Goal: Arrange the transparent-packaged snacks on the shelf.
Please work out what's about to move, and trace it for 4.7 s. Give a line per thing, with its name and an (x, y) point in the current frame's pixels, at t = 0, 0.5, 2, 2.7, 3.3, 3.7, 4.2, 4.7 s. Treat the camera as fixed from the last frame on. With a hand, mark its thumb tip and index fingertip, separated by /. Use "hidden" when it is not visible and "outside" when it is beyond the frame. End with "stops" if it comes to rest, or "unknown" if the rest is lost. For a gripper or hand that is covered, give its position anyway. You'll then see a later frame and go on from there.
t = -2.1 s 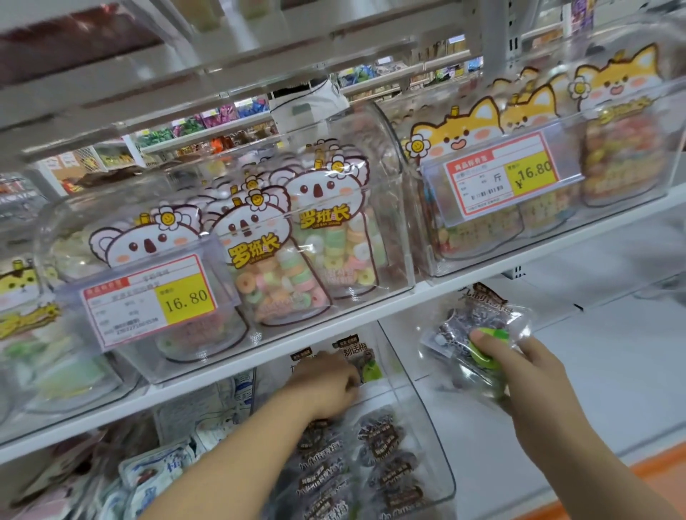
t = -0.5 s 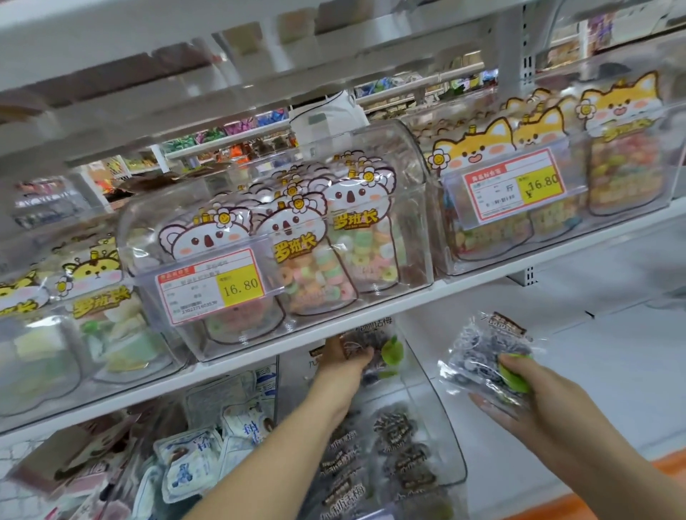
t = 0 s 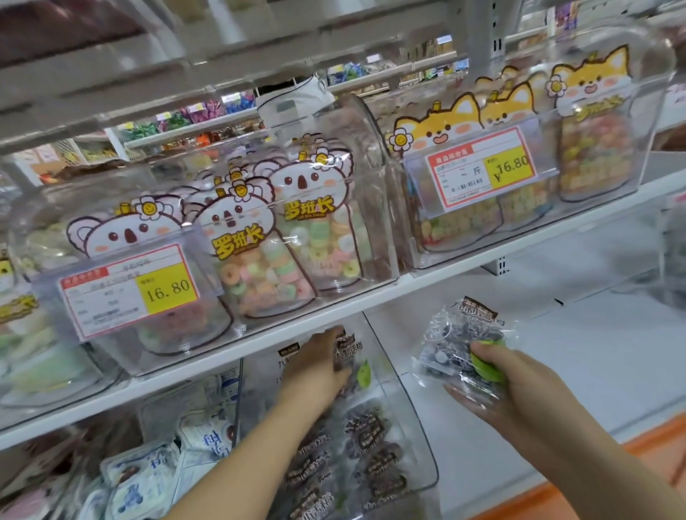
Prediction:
clear packet of dark plums: (349, 367) (352, 374) hidden (336, 347) stops
clear packet of dark plums: (466, 348) (451, 345) (343, 373) (350, 393) (355, 388) (347, 380) stops
left hand: (348, 365)/(339, 316) (331, 383)/(349, 328) (337, 394)/(339, 360) (367, 441)/(374, 389) (348, 414)/(345, 417) (337, 378)/(339, 379) (347, 395)/(364, 358) (353, 391)/(358, 349)
right hand: (466, 343)/(454, 345) (448, 346)/(443, 347) (402, 395)/(401, 381) (392, 404)/(387, 398) (403, 418)/(397, 412) (376, 371)/(378, 393) (370, 394)/(370, 374) (365, 401)/(353, 387)

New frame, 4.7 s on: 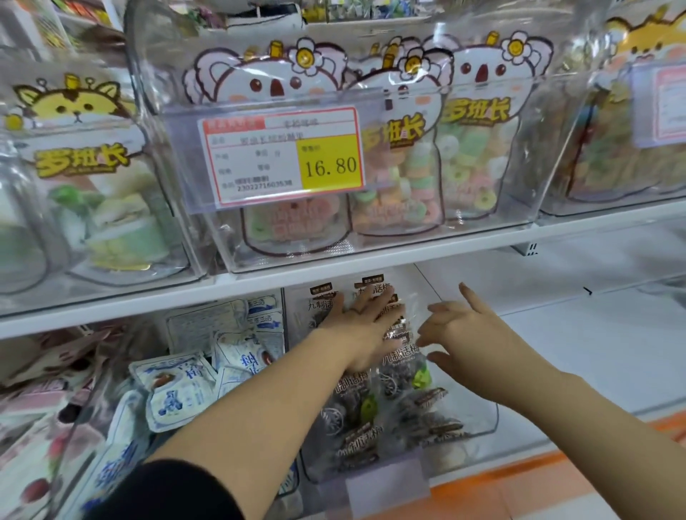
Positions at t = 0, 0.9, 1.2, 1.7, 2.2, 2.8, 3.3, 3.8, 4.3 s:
clear packet of dark plums: (374, 289) (374, 289) (374, 298) (374, 299) (368, 298) (359, 296) stops
left hand: (398, 339)/(403, 300) (347, 407)/(377, 343) (377, 422)/(370, 324) (363, 428)/(357, 333) (366, 430)/(357, 337) (353, 404)/(348, 358) (348, 407)/(343, 365) (346, 408)/(343, 371) (346, 412)/(340, 374)
right hand: (420, 349)/(403, 335) (433, 365)/(400, 332) (401, 362)/(379, 298) (378, 336)/(357, 310) (322, 336)/(322, 314) (327, 342)/(319, 318) (320, 335)/(316, 295) (323, 298)/(323, 298) (360, 326)/(363, 303)

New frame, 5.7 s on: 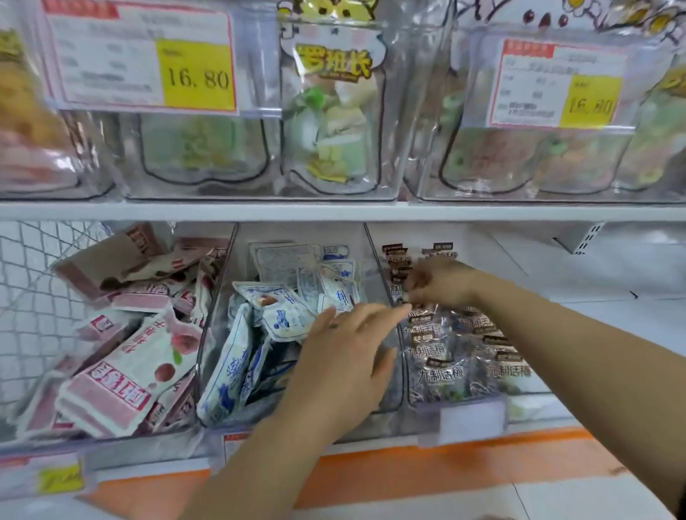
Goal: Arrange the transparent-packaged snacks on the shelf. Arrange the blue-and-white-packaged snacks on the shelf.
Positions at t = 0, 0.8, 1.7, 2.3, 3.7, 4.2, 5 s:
stack of blue-and-white plum packets: hidden hidden (284, 320) (155, 344) (180, 364) (102, 324) (141, 345)
left hand: (398, 333)/(413, 286) (379, 334)/(392, 286) (190, 361)/(204, 333) (163, 330)/(165, 312) (192, 384)/(205, 330) (113, 319)/(103, 304) (129, 327)/(139, 310)
right hand: (402, 298)/(404, 297) (398, 258)/(396, 235) (295, 288)/(293, 290) (257, 376)/(256, 351) (180, 310)/(177, 301) (286, 341)/(289, 311) (296, 333)/(320, 351)

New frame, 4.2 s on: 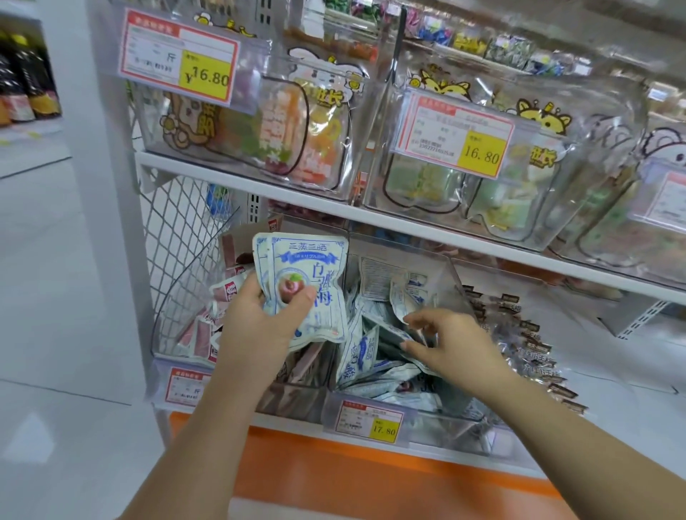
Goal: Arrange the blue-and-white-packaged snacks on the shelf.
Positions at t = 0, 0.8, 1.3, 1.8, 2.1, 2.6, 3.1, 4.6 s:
stack of blue-and-white plum packets: (301, 287) (320, 310) (350, 332) (292, 287) (296, 283) (297, 283) (291, 277) (292, 275)
blue-and-white plum packet: hidden (438, 349) (371, 338) (302, 286) (307, 283) (307, 283) (301, 277) (302, 275)
blue-and-white plum packet: hidden hidden hidden (360, 347) (353, 349) (434, 277) (413, 290) hidden
blue-and-white plum packet: hidden hidden hidden hidden hidden hidden (356, 353) (407, 272)
left hand: (311, 286)/(304, 274) (320, 295)/(320, 285) (350, 295)/(358, 284) (307, 281)/(293, 265) (307, 280)/(291, 264) (308, 279)/(291, 265) (302, 275)/(279, 254) (305, 271)/(283, 252)
right hand: (398, 340)/(400, 317) (448, 331)/(467, 348) (374, 325)/(390, 314) (382, 354)/(376, 335) (353, 349)/(362, 355) (447, 285)/(445, 278) (360, 352)/(343, 327) (401, 311)/(391, 292)

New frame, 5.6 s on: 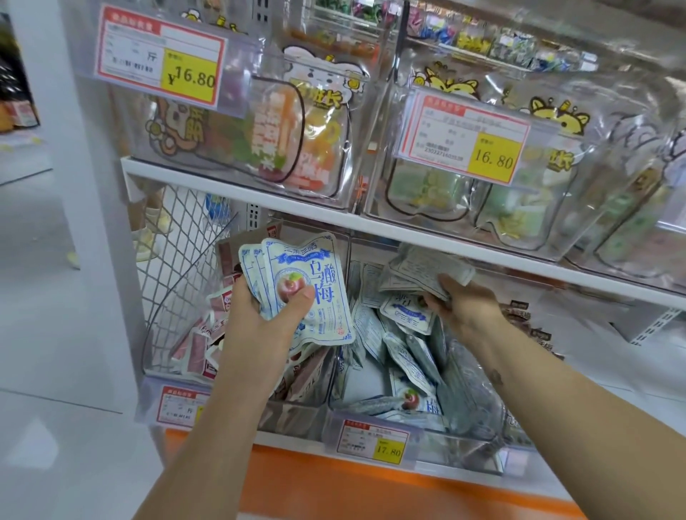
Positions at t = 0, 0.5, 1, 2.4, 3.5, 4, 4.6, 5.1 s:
blue-and-white plum packet: (431, 270) (405, 264) (412, 266) (434, 279) (438, 293) stops
blue-and-white plum packet: (367, 406) (367, 406) (367, 406) (367, 406) (411, 377) (382, 267) stops
right hand: (439, 276)/(438, 279) (392, 268)/(401, 265) (373, 280)/(377, 242) (424, 300)/(418, 281) (413, 357)/(415, 364) (416, 288)/(398, 276) (421, 280)/(413, 258) (351, 352)/(347, 308)

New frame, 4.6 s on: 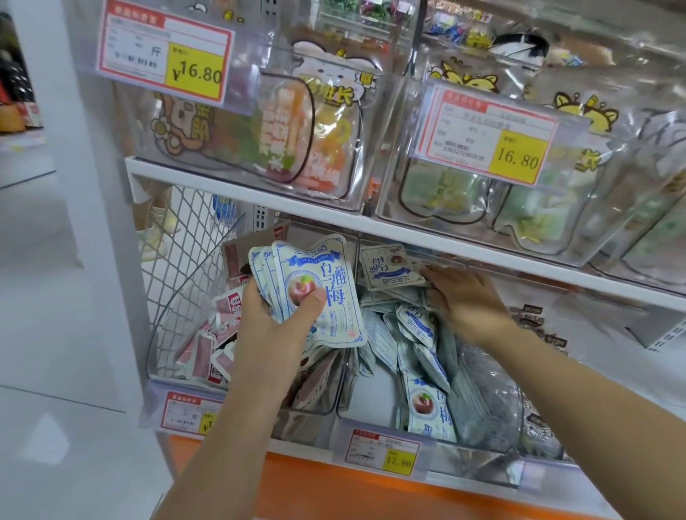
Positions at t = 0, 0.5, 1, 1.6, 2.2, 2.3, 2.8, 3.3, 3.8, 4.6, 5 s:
stack of blue-and-white plum packets: (309, 292) (310, 290) (301, 287) (304, 293) (319, 298) (321, 296) (422, 333) (402, 372) (385, 398) stops
blue-and-white plum packet: (318, 292) (320, 290) (312, 288) (315, 293) (328, 298) (332, 296) (434, 340) (405, 375) (388, 405) stops
blue-and-white plum packet: hidden (365, 354) (363, 357) (465, 277) (443, 271) (450, 272) stops
blue-and-white plum packet: hidden hidden hidden (433, 369) (433, 369) (433, 369) (436, 371) (439, 373) (442, 375) (442, 397) (469, 377)
left hand: (323, 291)/(296, 267) (324, 290)/(298, 269) (316, 287)/(289, 268) (319, 291)/(291, 269) (333, 296)/(307, 270) (336, 295)/(310, 269) (443, 361)/(410, 285) (411, 386)/(395, 296) (389, 389)/(396, 350) (376, 378)/(392, 348) (378, 381)/(394, 352)
right hand: (432, 283)/(423, 260) (360, 358)/(356, 312) (372, 359)/(351, 311) (495, 291)/(495, 278) (461, 301)/(465, 267) (455, 301)/(461, 273) (438, 374)/(429, 293) (398, 395)/(410, 354) (434, 382)/(415, 367) (449, 395)/(432, 380) (475, 379)/(470, 368)

